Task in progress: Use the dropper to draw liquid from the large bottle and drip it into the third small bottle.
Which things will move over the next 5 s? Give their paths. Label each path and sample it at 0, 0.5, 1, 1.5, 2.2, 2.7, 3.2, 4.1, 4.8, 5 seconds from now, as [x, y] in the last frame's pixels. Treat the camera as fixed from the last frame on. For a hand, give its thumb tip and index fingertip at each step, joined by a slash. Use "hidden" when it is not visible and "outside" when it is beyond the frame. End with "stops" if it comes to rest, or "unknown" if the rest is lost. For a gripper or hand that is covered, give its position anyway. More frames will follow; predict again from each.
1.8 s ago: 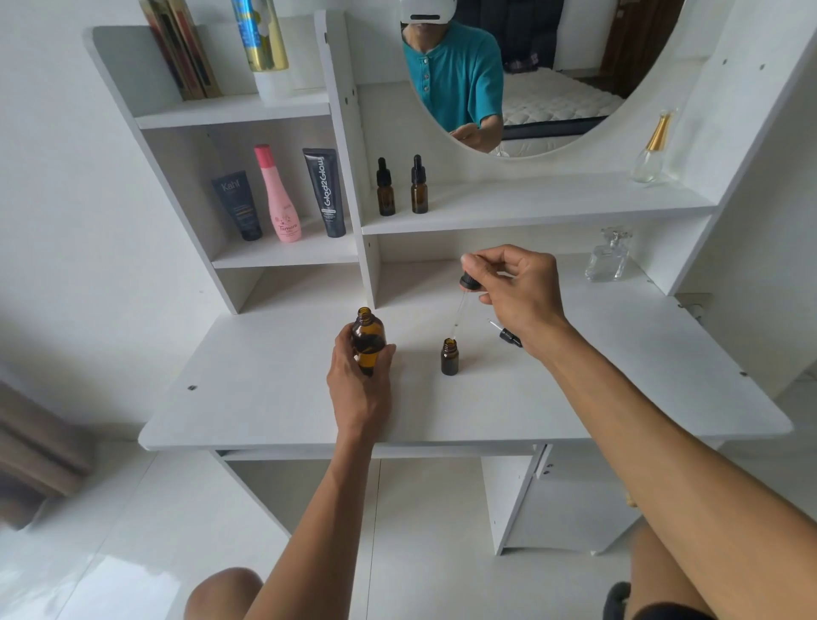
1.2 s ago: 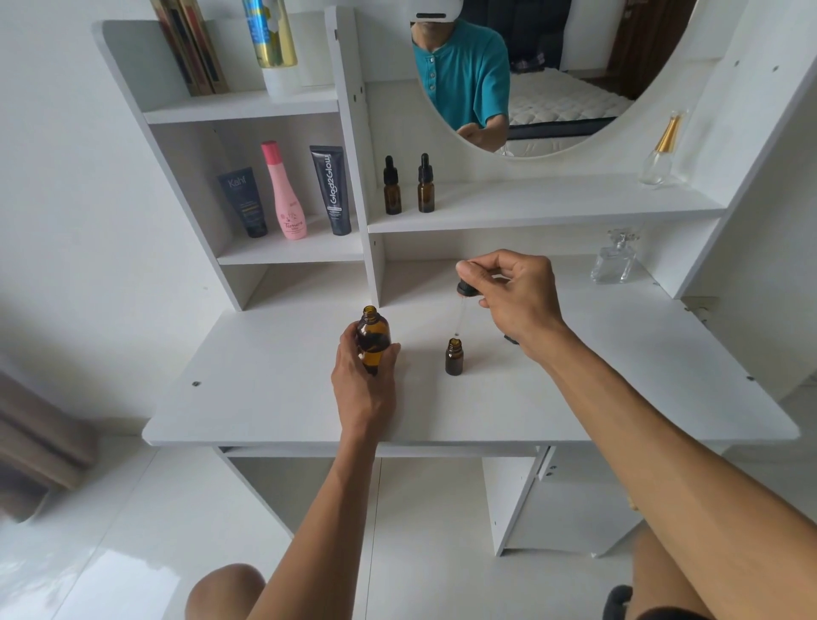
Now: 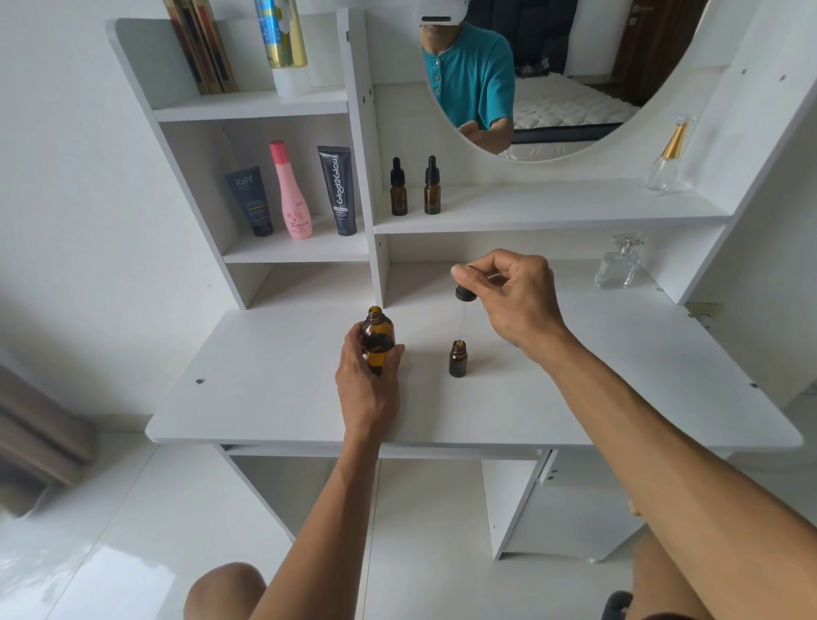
large black-capped glass dropper: [466, 295] [466, 290] [403, 246] [373, 249] [370, 266] [374, 306] [379, 313] [378, 266] [456, 254] [477, 268]
right hand: [455, 266]/[462, 278] [458, 260]/[464, 271] [400, 211]/[397, 211] [366, 217]/[365, 218] [362, 238]/[360, 240] [365, 282]/[365, 290] [371, 289]/[371, 295] [371, 239]/[372, 239] [456, 221]/[456, 226] [478, 238]/[478, 245]

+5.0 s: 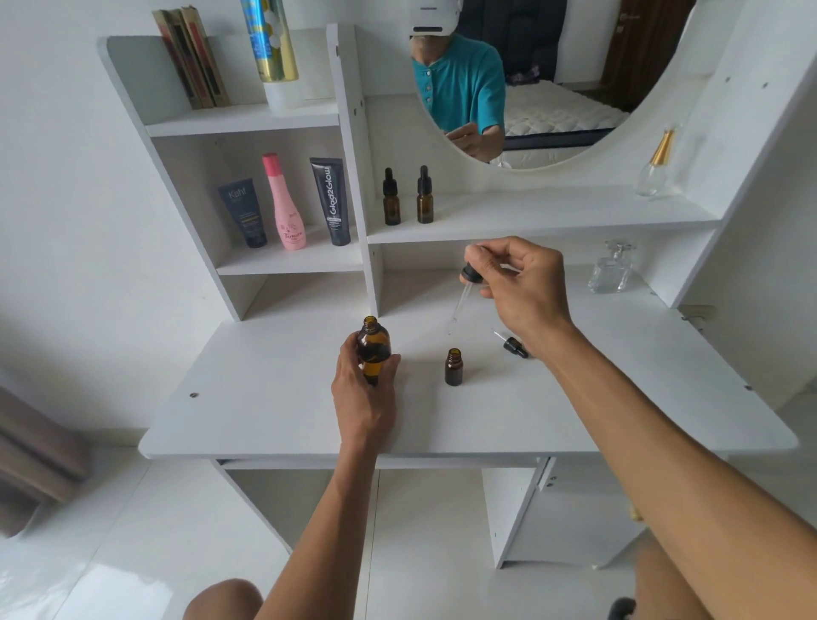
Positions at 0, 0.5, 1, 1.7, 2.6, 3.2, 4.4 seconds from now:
large black-capped glass dropper: [470, 277] [471, 297] [466, 302] [462, 305] [461, 301] [459, 295] [369, 312]
right hand: [470, 247]/[470, 254] [468, 268]/[470, 275] [461, 274]/[463, 283] [456, 276]/[459, 290] [451, 268]/[458, 284] [452, 264]/[456, 277] [357, 294]/[363, 295]

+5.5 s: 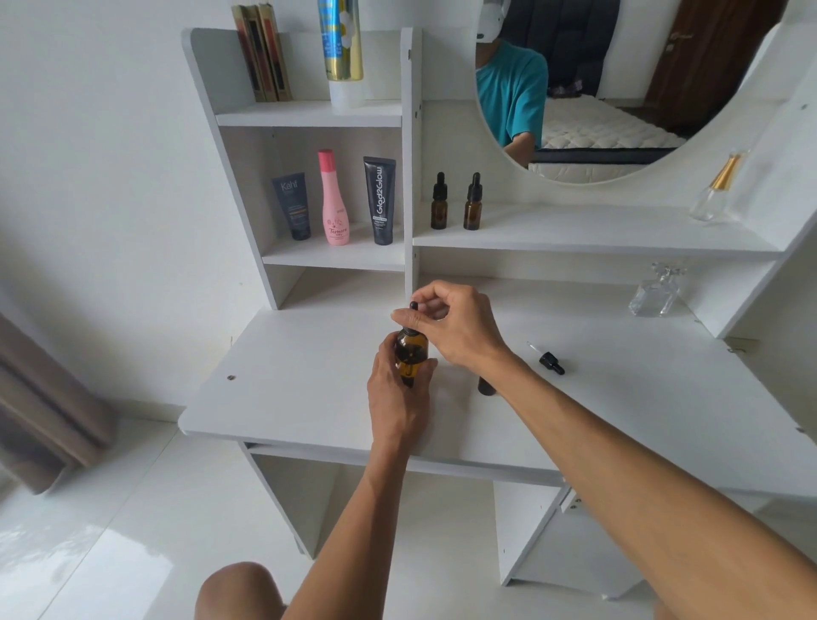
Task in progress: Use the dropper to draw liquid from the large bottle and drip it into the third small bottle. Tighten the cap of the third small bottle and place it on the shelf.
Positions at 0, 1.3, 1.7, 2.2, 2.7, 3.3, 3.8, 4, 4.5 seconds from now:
small black dropper cap: [550, 362] [559, 358] [544, 329] [510, 341] [499, 355] stops
left hand: [429, 359]/[403, 333] [501, 379]/[486, 366] [500, 379]/[486, 366] [497, 380]/[485, 366] [498, 378]/[488, 369] [499, 378]/[490, 373] stops
right hand: [394, 314]/[415, 305] [539, 363]/[545, 354] [524, 335]/[521, 324] [501, 354]/[492, 334] [491, 364]/[485, 349] stops

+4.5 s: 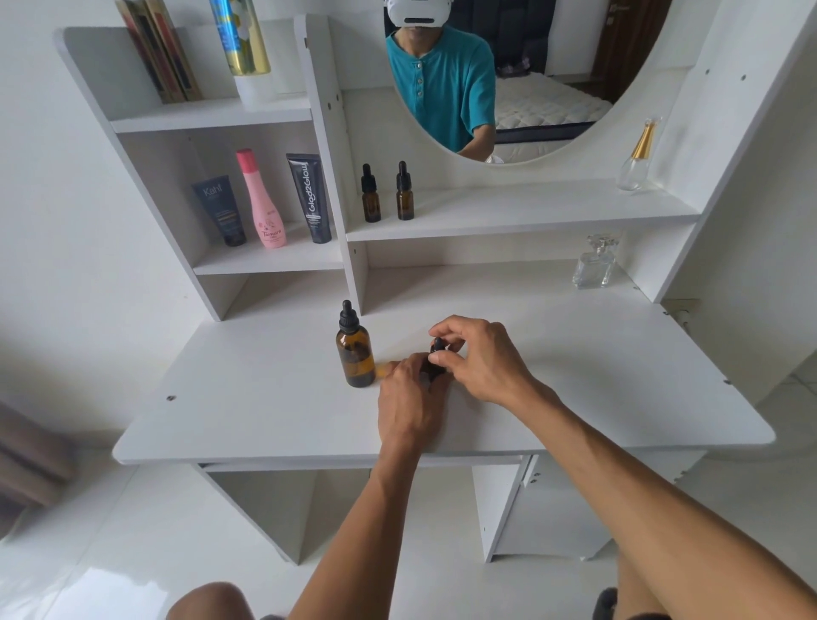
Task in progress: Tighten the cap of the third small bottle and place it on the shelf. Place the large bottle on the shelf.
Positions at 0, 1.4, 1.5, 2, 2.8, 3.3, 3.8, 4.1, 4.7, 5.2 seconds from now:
small amber glass bottle: [433, 367] [453, 197] [446, 197] stops
small black dropper cap: [438, 348] [460, 161] [451, 162] [445, 173] stops
left hand: [443, 366]/[436, 365] [457, 347]/[439, 326] [458, 346]/[439, 323] [460, 347]/[440, 325] [459, 348]/[440, 327] [449, 382]/[439, 379] [365, 365]/[324, 354] [375, 356]/[348, 332] stops
right hand: [433, 355]/[431, 333] [451, 169]/[457, 167] [445, 169]/[450, 168] [438, 180]/[441, 173] [435, 201]/[463, 167] [449, 281]/[454, 259] [354, 316]/[356, 287] [343, 320]/[341, 291] [337, 324]/[342, 307] [335, 321]/[335, 292]

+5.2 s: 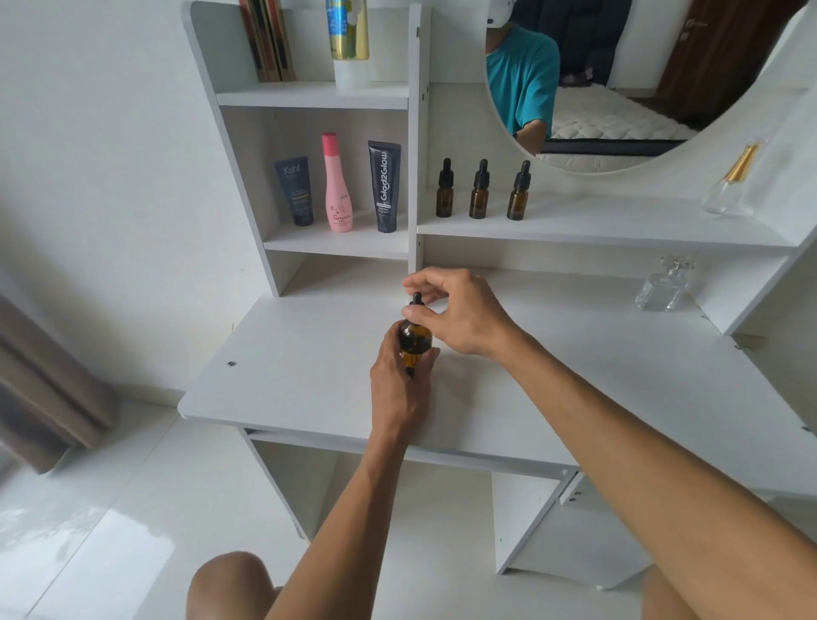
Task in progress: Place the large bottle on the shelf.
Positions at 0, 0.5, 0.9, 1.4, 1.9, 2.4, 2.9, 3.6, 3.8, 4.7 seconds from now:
large amber glass bottle: [414, 344] [413, 344] [414, 344] [414, 345] [413, 346] [415, 346] [415, 346] [415, 346] [415, 344] [454, 300]
large black-capped glass dropper: [416, 307] [416, 307] [416, 308] [416, 307] [417, 309] [417, 309] [416, 309] [416, 311] [415, 312] [453, 270]
left hand: [432, 347]/[412, 322] [431, 347]/[410, 322] [431, 347]/[413, 324] [431, 348]/[416, 326] [434, 349]/[419, 327] [432, 349]/[417, 325] [431, 351]/[421, 329] [433, 351]/[418, 327] [434, 350]/[418, 327] [473, 302]/[451, 288]
right hand: [405, 310]/[406, 281] [410, 310]/[408, 289] [409, 311]/[414, 290] [412, 313]/[408, 291] [408, 317]/[412, 290] [408, 317]/[411, 292] [411, 316]/[410, 290] [479, 284]/[487, 274] [519, 336]/[533, 319] [518, 343]/[534, 320]

